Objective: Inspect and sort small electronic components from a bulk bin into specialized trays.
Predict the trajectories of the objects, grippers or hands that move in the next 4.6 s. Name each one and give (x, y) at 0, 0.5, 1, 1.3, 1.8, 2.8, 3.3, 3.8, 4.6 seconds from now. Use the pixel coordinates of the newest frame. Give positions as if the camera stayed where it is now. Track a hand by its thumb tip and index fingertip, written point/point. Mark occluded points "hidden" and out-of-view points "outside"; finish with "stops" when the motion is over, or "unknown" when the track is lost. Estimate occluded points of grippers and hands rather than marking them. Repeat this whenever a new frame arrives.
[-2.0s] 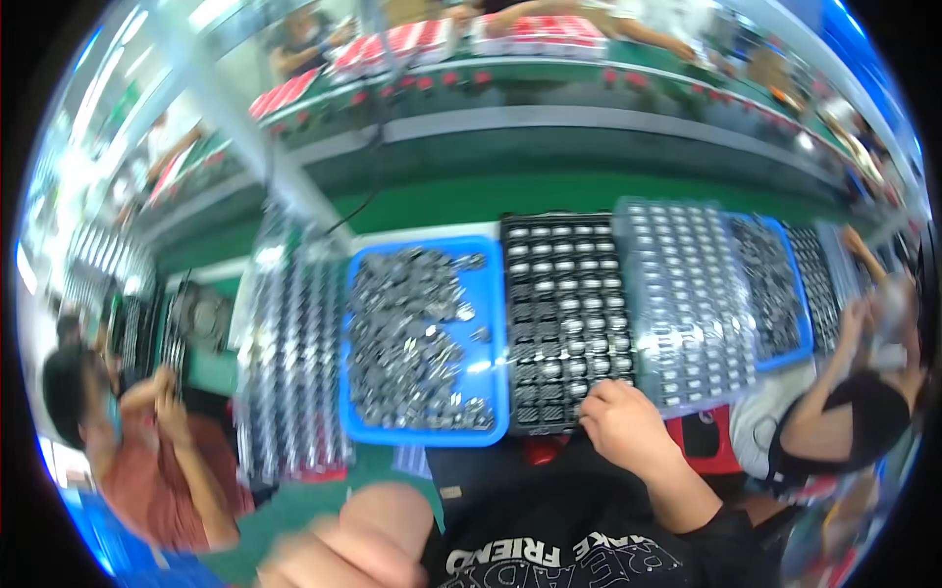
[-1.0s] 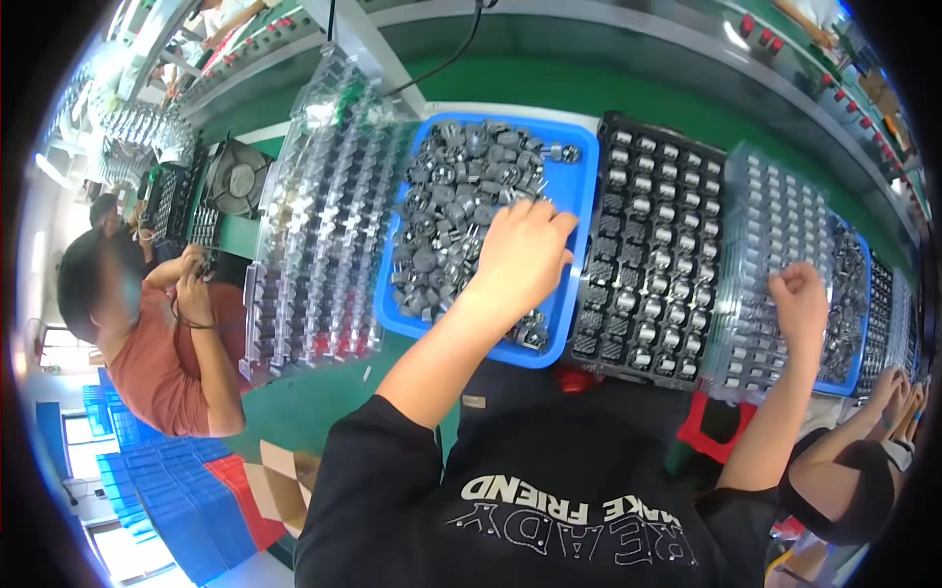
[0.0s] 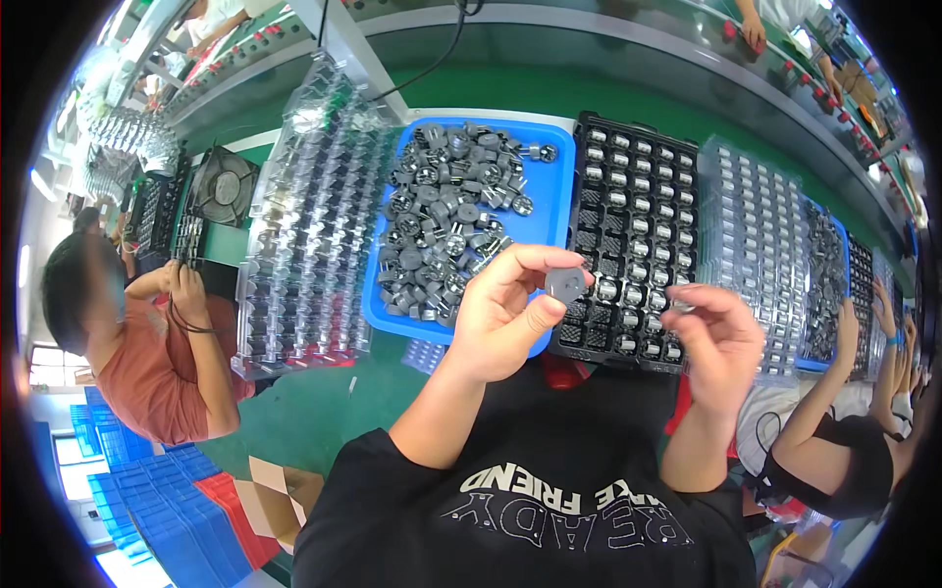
grey round pronged component: (565, 285) (591, 313) (595, 321) (588, 327) (589, 366) hidden hidden hidden hidden
small silver cylinder: (681, 303) (599, 320) (609, 320) (601, 326) (595, 362) hidden hidden hidden hidden
grey round pronged component: hidden hidden hidden hidden hidden hidden (503, 263) (553, 291) (559, 317)
small silver cylinder: hidden hidden hidden hidden hidden hidden hidden (742, 324) (570, 317)
left hand: (565, 306)/(563, 258) (597, 343)/(605, 284) (595, 352)/(596, 291) (586, 356)/(594, 300) (589, 387)/(586, 348) (495, 233)/(501, 215) (480, 248)/(503, 235) (526, 274)/(556, 266) (548, 333)/(550, 276)
right hand: (684, 311)/(684, 293) (601, 339)/(607, 330) (590, 352)/(617, 312) (581, 365)/(610, 320) (595, 373)/(608, 362) (714, 330)/(734, 314) (729, 334)/(734, 317) (733, 335)/(733, 321) (563, 339)/(581, 312)

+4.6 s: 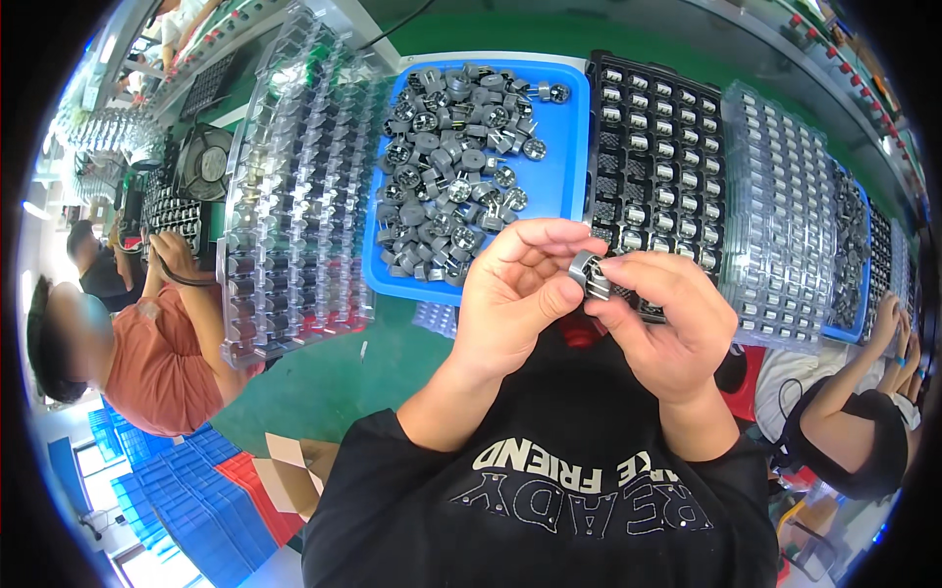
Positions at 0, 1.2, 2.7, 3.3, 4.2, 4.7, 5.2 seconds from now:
grey round pronged component: hidden hidden (527, 211) (581, 261) (585, 259) hidden hidden
left hand: (575, 292)/(573, 224) (492, 179)/(481, 157) (504, 236)/(511, 187) (569, 286)/(566, 207) (583, 284)/(577, 222) (520, 137)/(524, 122) (522, 160)/(506, 147)
right hand: (591, 298)/(612, 267) (643, 193)/(643, 186) (767, 135)/(765, 121) (586, 288)/(610, 251) (593, 282)/(613, 266) (644, 164)/(642, 159) (736, 121)/(751, 125)

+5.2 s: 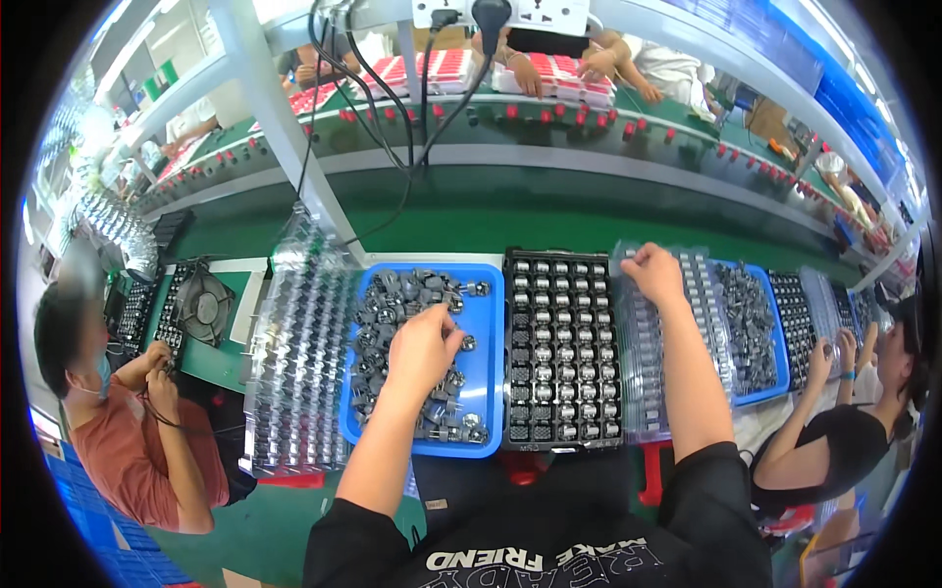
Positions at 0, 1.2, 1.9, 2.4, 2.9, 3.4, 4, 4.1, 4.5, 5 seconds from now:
grey round pronged component: hidden (467, 374) (503, 396) (509, 407) hidden hidden hidden hidden hidden hidden
small silver cylinder: hidden (622, 278) (511, 394) (515, 405) hidden hidden hidden hidden hidden hidden
grey round pronged component: hidden hidden hidden hidden hidden (465, 322) (445, 353) (446, 351) (479, 390) (495, 410)
small silver cylinder: hidden hidden hidden hidden hidden hidden hidden hidden (583, 350) (503, 408)
left hand: (459, 335)/(447, 326) (450, 369)/(473, 357) (496, 404)/(504, 373) (508, 420)/(510, 391) (470, 347)/(469, 325) (473, 334)/(464, 317) (423, 340)/(450, 325) (425, 337)/(453, 319) (468, 396)/(482, 361) (486, 420)/(495, 384)
right hand: (627, 265)/(640, 263) (628, 278)/(622, 273) (506, 412)/(517, 387) (520, 416)/(528, 401) (537, 304)/(538, 302) (630, 245)/(644, 239) (641, 256)/(641, 249) (648, 251)/(648, 244) (583, 351)/(580, 334) (502, 422)/(504, 400)

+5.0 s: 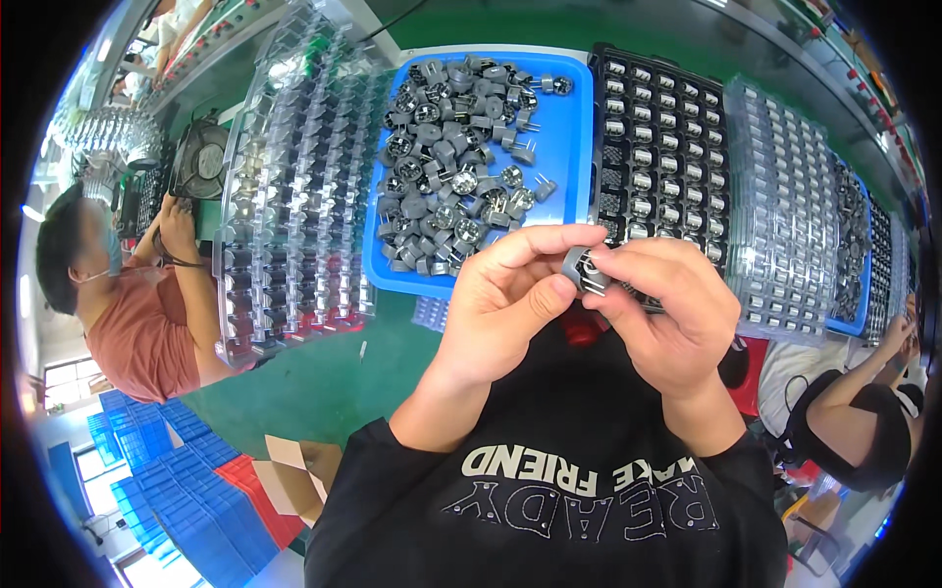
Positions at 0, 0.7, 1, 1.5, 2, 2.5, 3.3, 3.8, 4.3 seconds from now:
grey round pronged component: (583, 269) (622, 148) hidden hidden hidden hidden hidden hidden hidden
small silver cylinder: (596, 268) (630, 146) hidden hidden hidden hidden hidden hidden hidden
grey round pronged component: hidden hidden hidden (512, 189) (536, 203) (597, 220) (603, 239) hidden hidden
small silver cylinder: hidden hidden hidden hidden hidden (692, 230) (612, 236) hidden hidden
left hand: (568, 284)/(584, 226) (556, 201)/(567, 171) (537, 196)/(550, 173) (510, 187)/(516, 158) (522, 209)/(533, 166) (585, 238)/(599, 187) (587, 249)/(587, 194) (522, 169)/(520, 143) (486, 182)/(477, 170)
right hand: (590, 288)/(603, 255) (637, 162)/(642, 158) (629, 152)/(628, 143) (764, 135)/(779, 143) (785, 148)/(784, 139) (696, 239)/(704, 202) (631, 240)/(638, 234) (641, 189)/(642, 167) (772, 200)/(784, 205)

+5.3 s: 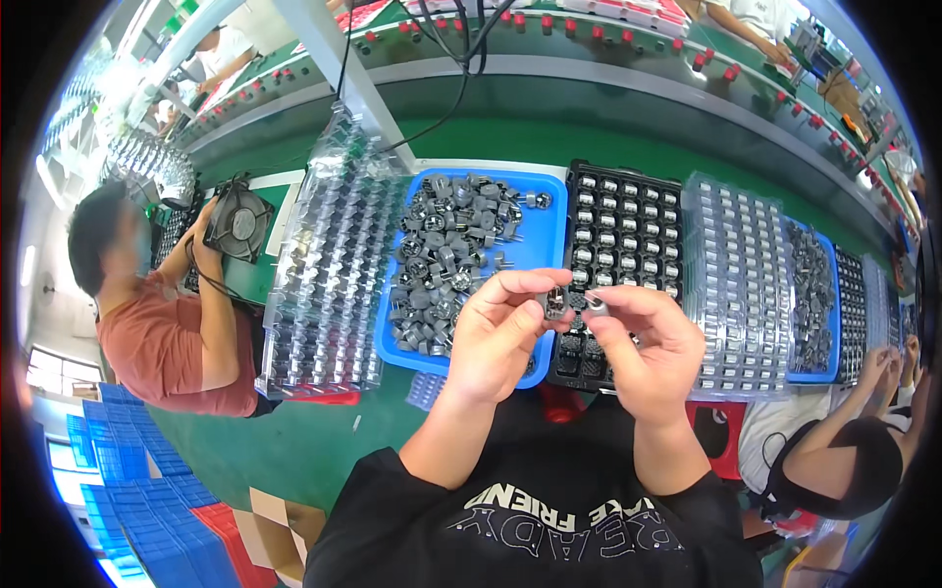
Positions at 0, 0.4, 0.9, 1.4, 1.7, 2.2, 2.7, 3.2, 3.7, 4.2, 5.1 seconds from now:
grey round pronged component: (555, 303) (556, 318) (550, 333) (608, 307) hidden hidden hidden hidden hidden hidden hidden
small silver cylinder: (595, 307) (570, 318) (561, 333) (613, 306) hidden hidden hidden hidden hidden hidden hidden
grey round pronged component: hidden hidden hidden hidden hidden hidden hidden (503, 272) (567, 304) (578, 342) hidden
small silver cylinder: hidden hidden hidden hidden hidden hidden hidden hidden (631, 321) (590, 343) hidden
left hand: (532, 311)/(542, 275) (541, 333)/(547, 289) (538, 345)/(543, 305) (525, 312)/(523, 275) (515, 285)/(510, 263) (496, 281)/(499, 266) (506, 272)/(514, 275) (493, 249)/(519, 251) (552, 299)/(574, 277) (563, 347)/(578, 313) (523, 361)/(527, 338)
right hand: (593, 321)/(601, 295) (554, 343)/(575, 310) (549, 349)/(567, 322) (612, 314)/(617, 312) (587, 302)/(588, 295) (724, 234)/(738, 233) (737, 229)/(735, 226) (735, 231)/(737, 229) (631, 332)/(636, 304) (572, 363)/(598, 339) (584, 328)/(583, 322)

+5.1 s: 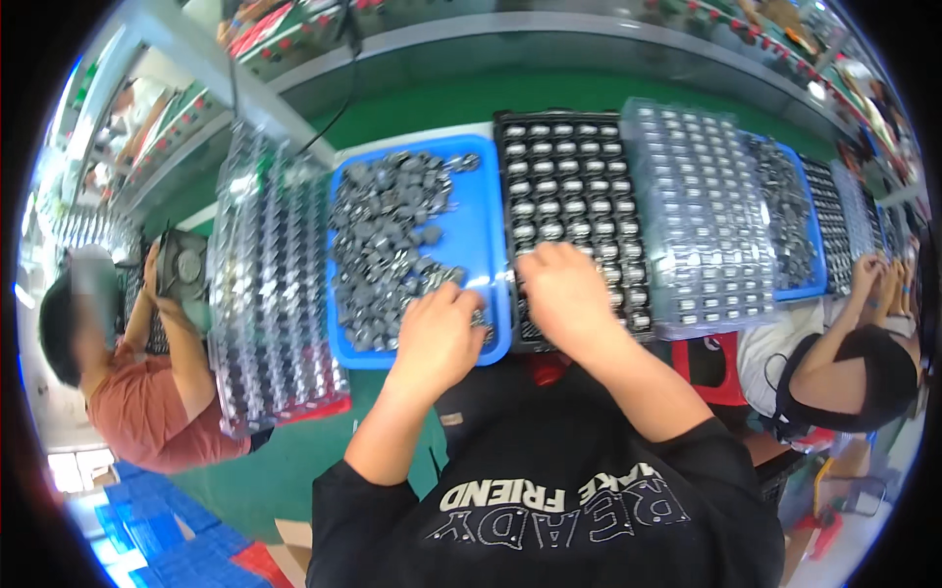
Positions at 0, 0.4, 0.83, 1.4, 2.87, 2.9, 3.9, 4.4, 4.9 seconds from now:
grey round pronged component: hidden hidden (432, 311) (411, 297) (496, 319) (497, 320) hidden hidden hidden
grey round pronged component: hidden hidden hidden hidden hidden hidden (470, 327) (460, 314) (418, 301)
left hand: (479, 332)/(478, 308) (466, 320)/(459, 288) (422, 298)/(420, 297) (368, 289)/(414, 267) (487, 339)/(471, 289) (489, 340)/(471, 291) (475, 333)/(471, 319) (462, 319)/(467, 305) (418, 300)/(427, 283)
right hand: (534, 284)/(532, 277) (663, 169)/(676, 158) (677, 165)/(687, 164) (680, 159)/(690, 160) (498, 346)/(515, 300) (498, 344)/(513, 303) (565, 309)/(569, 299) (548, 306)/(549, 299) (621, 210)/(627, 192)

